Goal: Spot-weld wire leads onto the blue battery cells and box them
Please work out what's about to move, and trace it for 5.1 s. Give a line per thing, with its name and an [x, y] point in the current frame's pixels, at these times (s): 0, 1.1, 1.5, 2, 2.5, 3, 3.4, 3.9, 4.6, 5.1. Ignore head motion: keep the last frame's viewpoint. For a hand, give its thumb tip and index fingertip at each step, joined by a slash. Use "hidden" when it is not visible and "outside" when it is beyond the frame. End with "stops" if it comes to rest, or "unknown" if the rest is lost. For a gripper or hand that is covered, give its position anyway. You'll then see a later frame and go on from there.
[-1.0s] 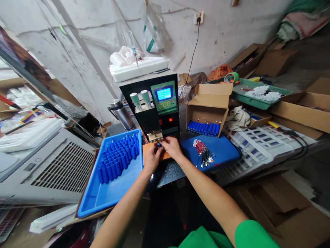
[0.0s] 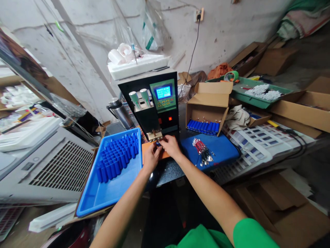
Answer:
blue battery cell: [158, 145] [168, 143] hidden hidden hidden hidden hidden hidden hidden hidden
red and black wire lead: hidden hidden hidden hidden hidden [201, 123] [167, 147] stops
left hand: [161, 146]/[161, 143] [164, 148]/[163, 143] [166, 147]/[165, 146] [166, 148]/[166, 147] [166, 148]/[165, 148] [166, 148]/[166, 147] [166, 150]/[167, 148] [165, 149]/[164, 149] stops
right hand: [159, 139]/[160, 143] [168, 141]/[167, 144] [203, 125]/[203, 120] [204, 126]/[202, 125] [199, 137]/[199, 139] [200, 121]/[200, 124] [167, 135]/[168, 137] [165, 135]/[167, 138] stops

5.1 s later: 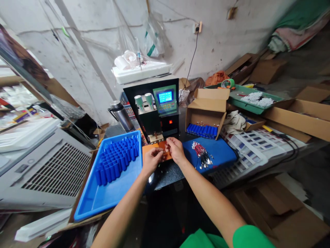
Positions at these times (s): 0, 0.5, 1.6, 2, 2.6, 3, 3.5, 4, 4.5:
blue battery cell: hidden hidden hidden [146, 149] [158, 147] stops
red and black wire lead: [166, 149] [162, 151] [163, 151] [164, 150] [166, 146] [163, 144] [162, 143] hidden hidden
left hand: [165, 151]/[163, 151] [161, 150]/[161, 152] [133, 161]/[135, 156] [152, 149]/[148, 146] [163, 149]/[164, 148] stops
right hand: [167, 139]/[167, 141] [162, 145]/[163, 147] [162, 149]/[165, 151] [164, 146]/[166, 148] [165, 143]/[167, 145] [164, 141]/[164, 144] [161, 141]/[160, 144] [160, 142]/[160, 144] [161, 143]/[162, 147]

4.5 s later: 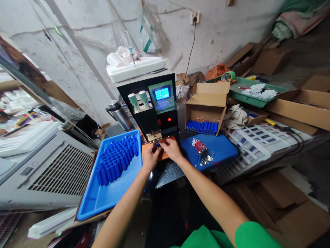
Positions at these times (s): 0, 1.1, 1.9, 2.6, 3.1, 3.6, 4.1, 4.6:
red and black wire lead: hidden [158, 151] [164, 146] [165, 141] [163, 142] [160, 142] hidden hidden
left hand: [161, 147]/[161, 144] [158, 154]/[158, 156] [162, 155]/[164, 146] [161, 146]/[159, 147] [161, 148]/[162, 146] stops
right hand: [159, 142]/[161, 145] [159, 151]/[159, 151] [166, 141]/[167, 144] [165, 140]/[167, 142] [163, 140]/[164, 143] [158, 141]/[160, 144] stops

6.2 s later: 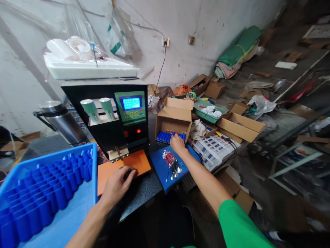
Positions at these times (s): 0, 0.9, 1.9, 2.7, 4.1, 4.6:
red and black wire lead: hidden hidden [167, 144] [131, 170] stops
left hand: [135, 171]/[135, 172] [134, 171]/[135, 171] [135, 171]/[134, 168] [128, 170]/[129, 168] [117, 180]/[118, 180] [87, 187]/[92, 170]
right hand: [171, 139]/[171, 138] [170, 153]/[170, 155] [168, 137]/[168, 138] [135, 157]/[137, 157] [129, 167]/[132, 168] [129, 167]/[132, 169]

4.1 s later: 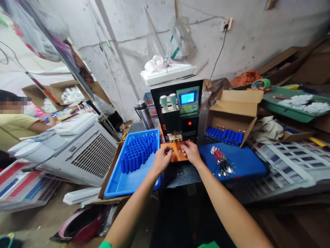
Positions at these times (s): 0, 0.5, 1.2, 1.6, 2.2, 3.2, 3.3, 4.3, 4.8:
blue battery cell: hidden hidden [165, 144] [175, 144] [176, 144] [176, 143] [176, 143] [176, 144] [178, 145]
red and black wire lead: [181, 148] [180, 147] [182, 146] [184, 144] [181, 141] [179, 140] [179, 140] [181, 144] [182, 147]
left hand: [172, 150]/[172, 150] [154, 150]/[157, 141] [169, 146]/[168, 141] [180, 146]/[179, 144] [180, 146]/[180, 143] [180, 146]/[180, 142] [180, 146]/[180, 142] [180, 146]/[180, 143] [172, 149]/[172, 149]

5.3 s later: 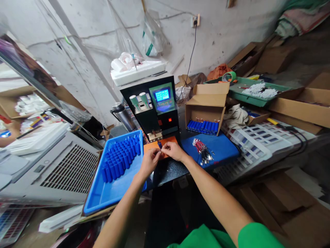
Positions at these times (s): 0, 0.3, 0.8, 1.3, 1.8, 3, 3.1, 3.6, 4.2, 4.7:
red and black wire lead: [161, 152] [163, 149] [166, 144] [165, 143] [164, 142] hidden hidden hidden hidden hidden
left hand: [161, 152]/[163, 153] [161, 154]/[162, 150] [162, 149]/[162, 145] [160, 145]/[160, 146] [162, 147]/[162, 147] [161, 146]/[163, 143] [162, 146]/[162, 143] [163, 147]/[163, 146] [165, 147]/[165, 146] [166, 148]/[167, 149]
right hand: [162, 149]/[162, 150] [165, 145]/[166, 147] [167, 140]/[170, 144] [167, 140]/[169, 143] [166, 140]/[166, 142] [160, 140]/[161, 143] [160, 140]/[161, 143] [161, 143]/[162, 147] [193, 121]/[193, 118] [197, 124]/[198, 123]

